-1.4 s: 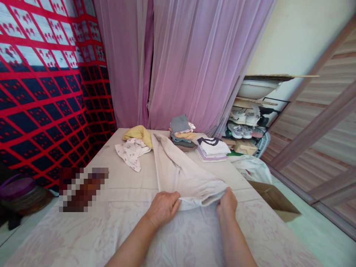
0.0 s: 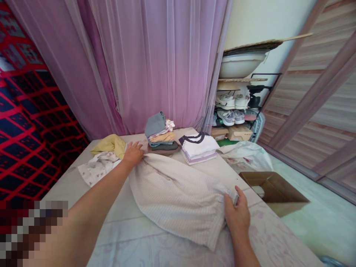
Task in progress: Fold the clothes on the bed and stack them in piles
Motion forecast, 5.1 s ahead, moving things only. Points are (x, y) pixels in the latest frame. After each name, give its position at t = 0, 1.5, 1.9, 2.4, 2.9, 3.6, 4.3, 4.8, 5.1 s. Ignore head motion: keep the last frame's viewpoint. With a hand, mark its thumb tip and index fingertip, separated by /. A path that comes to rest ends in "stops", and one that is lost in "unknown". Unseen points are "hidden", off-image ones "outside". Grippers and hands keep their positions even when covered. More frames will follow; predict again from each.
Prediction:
cream ribbed pants: (178, 199) (167, 217) (168, 211) (168, 211) (171, 211) (172, 204) (167, 209) (159, 208) (156, 207)
left hand: (143, 156)/(144, 154) (100, 177)/(101, 177) (104, 175)/(105, 165) (130, 231)/(128, 235) (135, 201)/(134, 202) (131, 180)/(132, 172) (120, 188)/(125, 185) (100, 179)/(101, 172) (102, 170)/(98, 170)
right hand: (228, 195)/(236, 188) (216, 190)/(220, 180) (212, 181)/(215, 172) (218, 202)/(226, 188) (214, 188)/(217, 183) (210, 173)/(215, 165) (160, 210)/(159, 193) stops

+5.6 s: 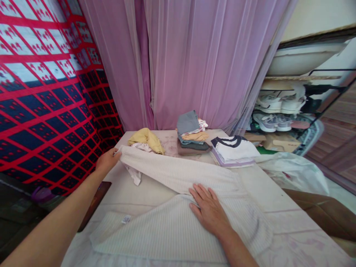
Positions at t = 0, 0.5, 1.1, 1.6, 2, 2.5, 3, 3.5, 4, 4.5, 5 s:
cream ribbed pants: (181, 200) (180, 200) (181, 199) (181, 199) (180, 200) (178, 203) (186, 206) (192, 205) (193, 220) (194, 193) (195, 193)
left hand: (121, 152)/(119, 152) (141, 166)/(144, 161) (139, 146)/(137, 142) (145, 149)/(141, 143) (134, 162)/(134, 162) (154, 213)/(159, 205) (140, 248)/(148, 242) (150, 236)/(148, 227) (141, 266)/(132, 265) (154, 166)/(156, 165) (153, 168)/(156, 167)
right hand: (192, 205)/(189, 191) (192, 205)/(189, 191) (192, 205)/(189, 192) (192, 205)/(189, 192) (192, 204)/(188, 191) (194, 205)/(190, 189) (251, 248)/(237, 228) (256, 248)/(237, 219) (278, 237)/(262, 229) (240, 189)/(238, 186) (247, 198)/(244, 194)

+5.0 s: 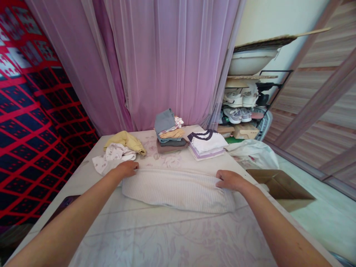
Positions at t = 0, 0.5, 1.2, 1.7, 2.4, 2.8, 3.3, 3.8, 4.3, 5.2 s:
cream ribbed pants: (177, 189) (181, 193) (182, 188) (191, 206) (168, 176) (170, 178) (178, 192) (173, 194) stops
left hand: (133, 172)/(137, 170) (137, 172)/(138, 173) (126, 182)/(128, 183) (132, 180)/(134, 180) (99, 180)/(97, 182) (102, 171)/(104, 171) (121, 214)/(128, 208) (112, 217)/(116, 211) (97, 213)/(99, 205) (154, 216)/(157, 212)
right hand: (220, 184)/(218, 181) (233, 196)/(237, 203) (247, 174)/(238, 172) (274, 203)/(259, 200) (259, 141)/(249, 139) (244, 152)/(241, 152) (244, 195)/(235, 191) (244, 202)/(237, 198) (241, 200)/(236, 194) (229, 205)/(222, 198)

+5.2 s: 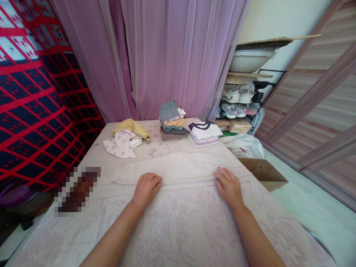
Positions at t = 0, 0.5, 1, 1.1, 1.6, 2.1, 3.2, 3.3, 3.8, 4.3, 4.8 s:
left hand: (160, 184)/(163, 182) (161, 181)/(163, 183) (161, 185)/(163, 184) (162, 185)/(163, 184) (172, 181)/(173, 171) (173, 182)/(174, 171) (174, 181)/(174, 171) (174, 181)/(174, 171) (170, 180)/(170, 171) (126, 184)/(129, 180) (118, 184)/(121, 183)
right hand: (218, 179)/(214, 174) (214, 179)/(209, 177) (214, 181)/(209, 179) (213, 181)/(208, 179) (227, 170)/(229, 164) (180, 154)/(176, 149) (180, 154)/(180, 153) (182, 153)/(178, 148) (181, 167)/(178, 162) (178, 183)/(174, 182) (176, 183)/(173, 184)

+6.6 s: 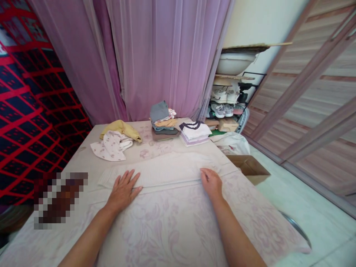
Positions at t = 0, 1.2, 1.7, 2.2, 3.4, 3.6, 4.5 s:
cream ribbed pants: (166, 170) (171, 162) (169, 176) (159, 177) (158, 175) (158, 175) (166, 177)
left hand: (140, 187)/(139, 174) (123, 184)/(127, 179) (111, 170)/(109, 177) (131, 180)/(133, 171) (106, 189)/(107, 181) (92, 194)/(95, 185) (98, 192)/(92, 195)
right hand: (203, 172)/(199, 170) (219, 144)/(214, 142) (215, 142)/(213, 140) (171, 169)/(167, 164) (194, 170)/(193, 164) (182, 180)/(177, 175) (174, 194)/(170, 186)

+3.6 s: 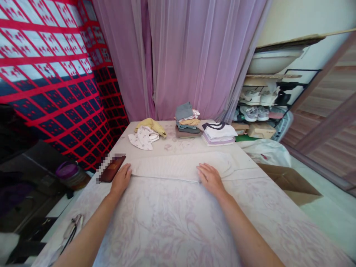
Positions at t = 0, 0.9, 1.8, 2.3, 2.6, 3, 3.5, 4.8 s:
cream ribbed pants: (179, 165) (186, 168) (185, 170) (183, 169) (180, 167) (182, 166) (181, 166) (178, 166)
left hand: (130, 169)/(131, 164) (133, 169)/(129, 170) (132, 177)/(134, 174) (135, 176)/(137, 172) (182, 181)/(184, 177) (189, 181)/(190, 178) (191, 179)/(190, 179) (182, 172)/(188, 167)
right hand: (201, 172)/(197, 168) (192, 184)/(190, 177) (194, 183)/(193, 181) (200, 185)/(194, 179) (206, 179)/(200, 175) (201, 181)/(197, 178) (200, 176)/(198, 178) (197, 169)/(199, 169)

